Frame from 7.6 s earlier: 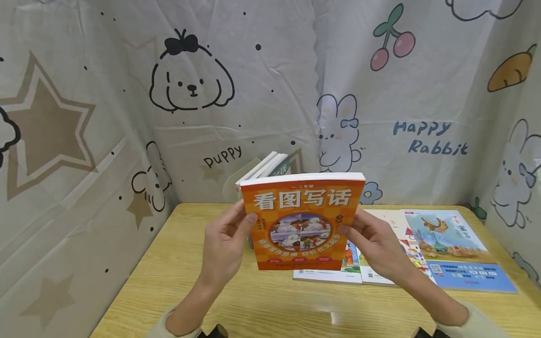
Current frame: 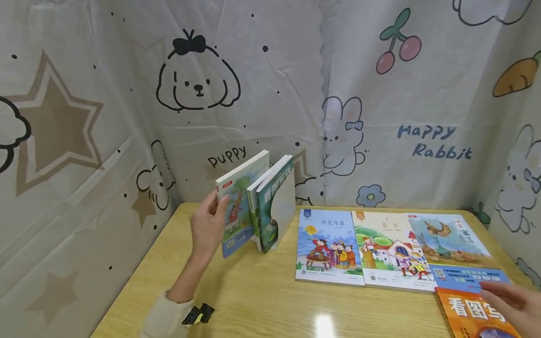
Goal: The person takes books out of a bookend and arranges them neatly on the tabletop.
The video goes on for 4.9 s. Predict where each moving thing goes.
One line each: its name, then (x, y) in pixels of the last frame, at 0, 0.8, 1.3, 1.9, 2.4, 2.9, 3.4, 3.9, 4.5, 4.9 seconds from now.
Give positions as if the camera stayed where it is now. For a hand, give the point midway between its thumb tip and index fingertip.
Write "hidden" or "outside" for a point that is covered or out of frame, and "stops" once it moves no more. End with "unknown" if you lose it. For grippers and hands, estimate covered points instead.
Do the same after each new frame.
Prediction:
pale green and blue fables book with a tree: (240, 204) (220, 202) (257, 220) (306, 236) (328, 248) (340, 257) (377, 268) (399, 281) (411, 299) (412, 305)
left hand: (223, 194) (189, 192) (218, 197) (262, 213) (283, 223) (293, 228) (270, 211) (246, 195) (239, 188) (238, 188)
right hand: (464, 280) (438, 253) (396, 247) (353, 240) (349, 241) (366, 243) (400, 247) (421, 262) (428, 286) (428, 297)

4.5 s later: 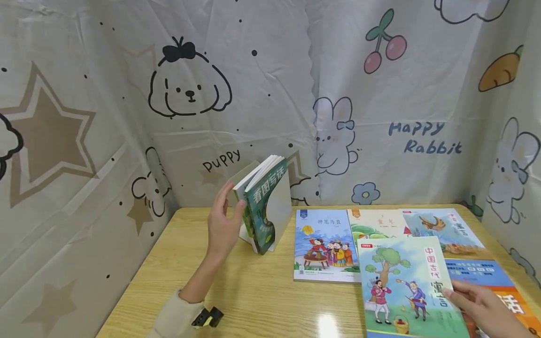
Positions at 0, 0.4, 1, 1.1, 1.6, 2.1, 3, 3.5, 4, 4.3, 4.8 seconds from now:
pale green and blue fables book with a tree: (407, 294) (410, 300) (411, 304) (411, 305) (412, 309) (409, 312) (407, 314) (403, 313) stops
white and green JINGDIAN book: (244, 194) (244, 194) (247, 195) (247, 195) (246, 196) (245, 197) (246, 199) (244, 206) (234, 202) (223, 204) (201, 208)
left hand: (233, 191) (232, 191) (234, 190) (235, 191) (241, 197) (243, 202) (242, 204) (234, 204) (212, 196) (198, 194) (176, 198)
right hand: (424, 281) (425, 291) (423, 300) (424, 301) (428, 307) (427, 313) (429, 320) (430, 315) (424, 288) (420, 271) (403, 252)

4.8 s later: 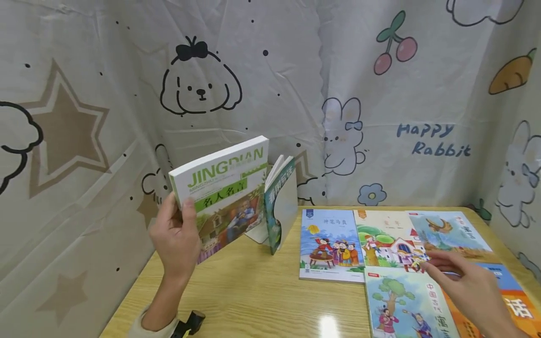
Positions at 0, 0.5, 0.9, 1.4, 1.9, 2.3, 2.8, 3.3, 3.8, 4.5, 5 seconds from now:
white and green JINGDIAN book: (224, 199) (254, 212) (291, 227) (330, 247) (333, 257) (338, 270) (335, 286) (338, 295) (340, 304) (338, 310) (337, 311)
left hand: (189, 193) (212, 199) (247, 207) (280, 223) (284, 223) (261, 202) (254, 191) (260, 193) stops
right hand: (410, 253) (382, 248) (370, 247) (355, 246) (359, 252) (363, 261) (371, 285) (373, 293) (363, 302) (365, 312) (362, 316)

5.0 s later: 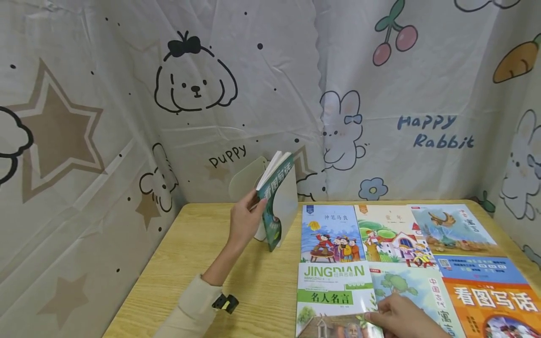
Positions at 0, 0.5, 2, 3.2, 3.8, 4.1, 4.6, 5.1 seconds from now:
white and green JINGDIAN book: (337, 310) (336, 313) (311, 316) stops
teal picture-writing book: (273, 199) (271, 201) (228, 207) (263, 246) (260, 271) (266, 286) (260, 296) (257, 302)
left hand: (259, 192) (259, 194) (213, 188) (240, 203) (242, 204) (235, 203) (231, 209) (235, 212)
right hand: (363, 313) (364, 321) (347, 238) (310, 224) (310, 246) (311, 261) (303, 273) (293, 280)

